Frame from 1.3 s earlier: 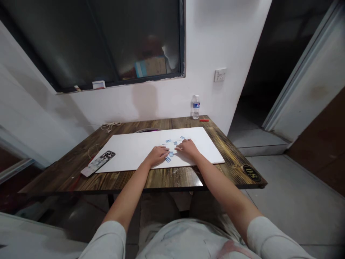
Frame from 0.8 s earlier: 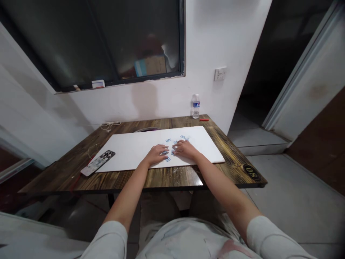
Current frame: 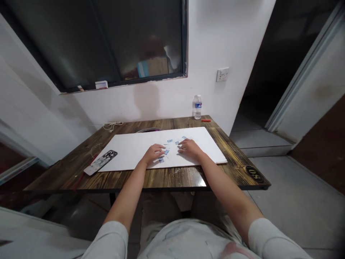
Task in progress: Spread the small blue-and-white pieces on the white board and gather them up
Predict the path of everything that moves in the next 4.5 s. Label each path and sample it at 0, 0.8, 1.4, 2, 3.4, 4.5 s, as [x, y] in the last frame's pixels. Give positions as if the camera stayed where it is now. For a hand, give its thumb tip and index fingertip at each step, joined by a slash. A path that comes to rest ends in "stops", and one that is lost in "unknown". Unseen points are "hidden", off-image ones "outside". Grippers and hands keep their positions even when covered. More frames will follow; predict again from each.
left hand: [165, 153]/[166, 154] [167, 155]/[168, 157] [175, 158]/[178, 156] [175, 156]/[179, 150] [189, 154]/[190, 150] [185, 146]/[186, 145]
right hand: [178, 151]/[179, 152] [181, 147]/[182, 149] [183, 144]/[185, 150] [190, 138]/[188, 143] stops

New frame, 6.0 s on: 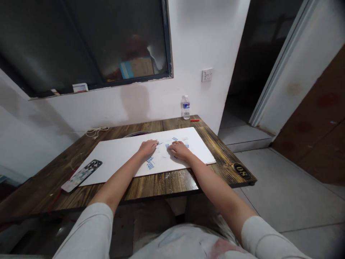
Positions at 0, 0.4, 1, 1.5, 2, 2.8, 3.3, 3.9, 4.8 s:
left hand: [157, 144]/[160, 143] [153, 144]/[154, 145] [153, 145]/[155, 145] [157, 138]/[160, 138] [144, 155]/[150, 151] [141, 157]/[144, 152] [150, 175]/[153, 168] [152, 173]/[153, 173] [153, 165]/[151, 164]
right hand: [172, 150]/[168, 150] [172, 149]/[168, 151] [171, 150]/[168, 151] [171, 149]/[167, 150] [174, 146]/[169, 145] [182, 136]/[177, 134] [186, 153]/[190, 158] [197, 166]/[195, 169] [201, 166]/[201, 169]

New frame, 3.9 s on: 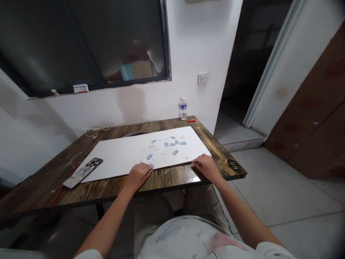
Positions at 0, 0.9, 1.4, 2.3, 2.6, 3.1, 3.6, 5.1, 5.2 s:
small blue-and-white piece: [151, 165] [153, 158] [166, 143] [164, 146] [164, 145] [167, 146] [166, 146] [162, 145] [162, 145]
small blue-and-white piece: [175, 153] [175, 153] [175, 153] [175, 152] [172, 152] [168, 148] hidden hidden hidden
left hand: [152, 170]/[152, 169] [153, 161]/[151, 161] [168, 145]/[165, 145] [163, 147]/[163, 148] [163, 147]/[163, 148] [167, 148]/[166, 149] [167, 148]/[166, 148] [163, 145]/[162, 146] [163, 145]/[162, 146]
right hand: [194, 162]/[192, 164] [198, 162]/[198, 165] [179, 148]/[177, 149] [174, 155]/[174, 151] [173, 152]/[172, 150] [168, 146]/[169, 145] [171, 141]/[170, 142] [183, 146]/[185, 146] [183, 146]/[185, 146]

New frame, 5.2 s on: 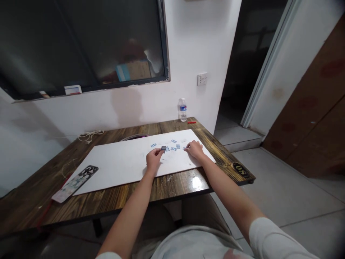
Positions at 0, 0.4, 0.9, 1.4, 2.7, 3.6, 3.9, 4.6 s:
small blue-and-white piece: [185, 149] [188, 147] [188, 148] [179, 145] hidden hidden hidden hidden
small blue-and-white piece: [178, 146] [178, 146] [178, 146] hidden [178, 146] [168, 145] [164, 148] hidden
right hand: [185, 149]/[187, 149] [188, 148]/[189, 148] [188, 149]/[189, 148] [177, 145]/[180, 145] [178, 149]/[177, 144] [164, 145]/[167, 145] [161, 150]/[165, 146] [166, 143]/[168, 145]

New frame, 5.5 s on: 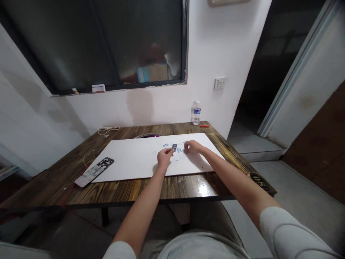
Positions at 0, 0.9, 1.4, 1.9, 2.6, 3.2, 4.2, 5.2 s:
small blue-and-white piece: [185, 150] [178, 148] hidden hidden hidden hidden hidden hidden
right hand: [187, 152]/[185, 150] [178, 146]/[180, 148] [178, 144]/[179, 145] [180, 152]/[177, 148] [177, 145]/[178, 145] [175, 144]/[177, 146] [184, 144]/[187, 144] [198, 153]/[198, 149]

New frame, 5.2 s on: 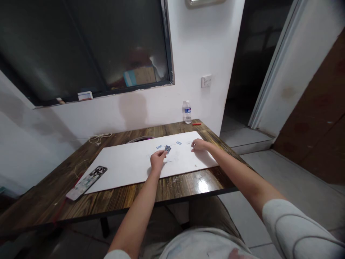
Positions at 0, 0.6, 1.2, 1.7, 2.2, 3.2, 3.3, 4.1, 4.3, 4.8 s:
small white-backed piece: [192, 147] [191, 146] [170, 148] hidden hidden hidden hidden hidden hidden hidden
small white-backed piece: hidden hidden hidden hidden hidden [178, 155] [178, 155] [175, 151] [173, 150] [172, 149]
right hand: [192, 152]/[192, 148] [192, 151]/[191, 148] [170, 149]/[170, 149] [171, 151]/[166, 145] [166, 158]/[165, 146] [176, 155]/[179, 157] [177, 155]/[179, 157] [175, 152]/[176, 153] [176, 151]/[174, 151] [174, 152]/[169, 145]

